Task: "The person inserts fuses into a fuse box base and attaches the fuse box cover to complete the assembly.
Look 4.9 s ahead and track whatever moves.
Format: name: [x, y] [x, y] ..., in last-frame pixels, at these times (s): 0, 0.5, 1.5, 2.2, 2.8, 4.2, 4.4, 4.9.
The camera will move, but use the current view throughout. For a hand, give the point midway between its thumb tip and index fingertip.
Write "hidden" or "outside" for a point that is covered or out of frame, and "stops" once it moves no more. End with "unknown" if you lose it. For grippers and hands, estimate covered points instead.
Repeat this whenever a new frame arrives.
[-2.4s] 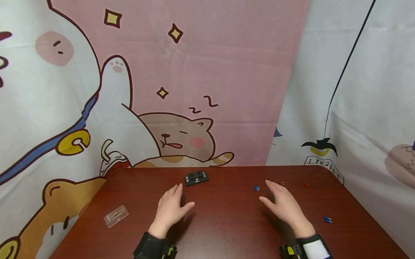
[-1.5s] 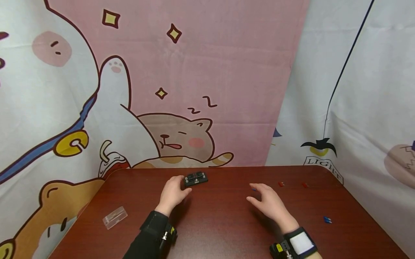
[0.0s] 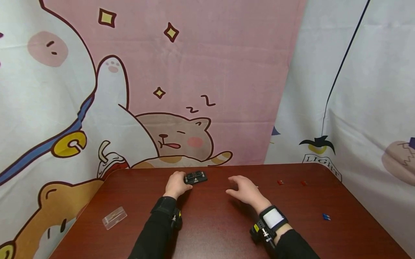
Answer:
black fuse box base: [195, 178] [195, 177] [203, 179] [215, 186] [222, 195] [225, 207] stops
left hand: [187, 183] [187, 183] [193, 186] [205, 192] [212, 200] [215, 212] stops
right hand: [227, 187] [223, 187] [220, 186] [222, 188] [231, 199] [233, 212] stops

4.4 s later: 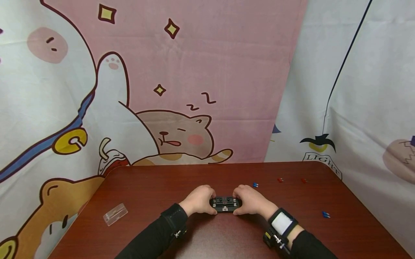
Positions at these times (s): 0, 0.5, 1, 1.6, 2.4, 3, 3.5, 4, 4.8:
right hand: [234, 209] [234, 209] [234, 209] [235, 205] [246, 190] [251, 184] [255, 183] [255, 185] [255, 187]

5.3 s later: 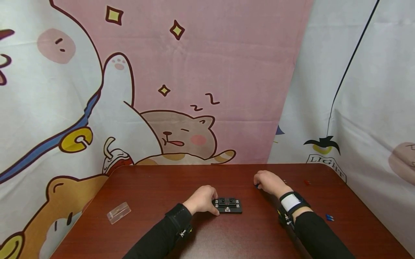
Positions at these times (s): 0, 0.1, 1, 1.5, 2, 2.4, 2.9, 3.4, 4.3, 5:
small blue blade fuse: [257, 186] [257, 186] [257, 186] [248, 187] [240, 188] [234, 190] [227, 192] [224, 194] [221, 197] [221, 198]
right hand: [258, 188] [258, 188] [258, 188] [249, 189] [240, 190] [234, 191] [228, 193] [225, 195] [222, 198] [222, 199]

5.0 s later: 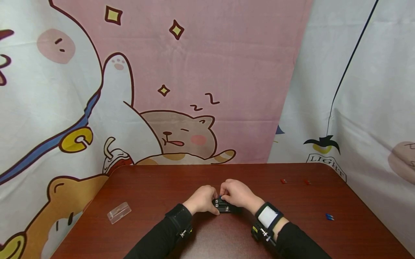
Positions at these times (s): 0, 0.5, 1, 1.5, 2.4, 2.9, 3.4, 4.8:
right hand: [222, 199] [222, 199] [222, 199] [222, 199] [222, 200] [225, 199] [242, 193] [282, 180]

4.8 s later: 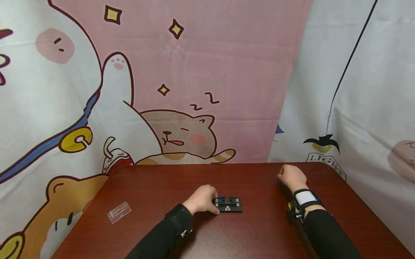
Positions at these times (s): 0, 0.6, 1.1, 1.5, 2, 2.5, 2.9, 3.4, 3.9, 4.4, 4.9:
small red blade fuse: hidden hidden hidden hidden hidden hidden hidden hidden hidden [261, 175] [251, 178]
right hand: [282, 179] [285, 183] [284, 184] [286, 178] [283, 178] [284, 178] [284, 177] [284, 175] [271, 174] [262, 177] [253, 179]

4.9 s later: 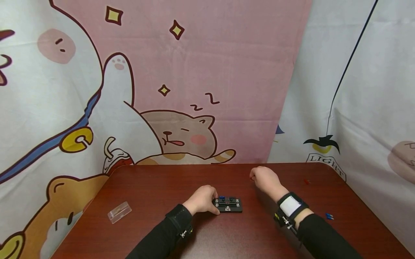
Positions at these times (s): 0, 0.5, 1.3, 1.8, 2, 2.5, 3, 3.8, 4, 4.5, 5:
small red blade fuse: [252, 178] [246, 182] [235, 190] [232, 192] [232, 194] stops
right hand: [253, 179] [247, 183] [236, 191] [233, 193] [233, 194] [231, 196] stops

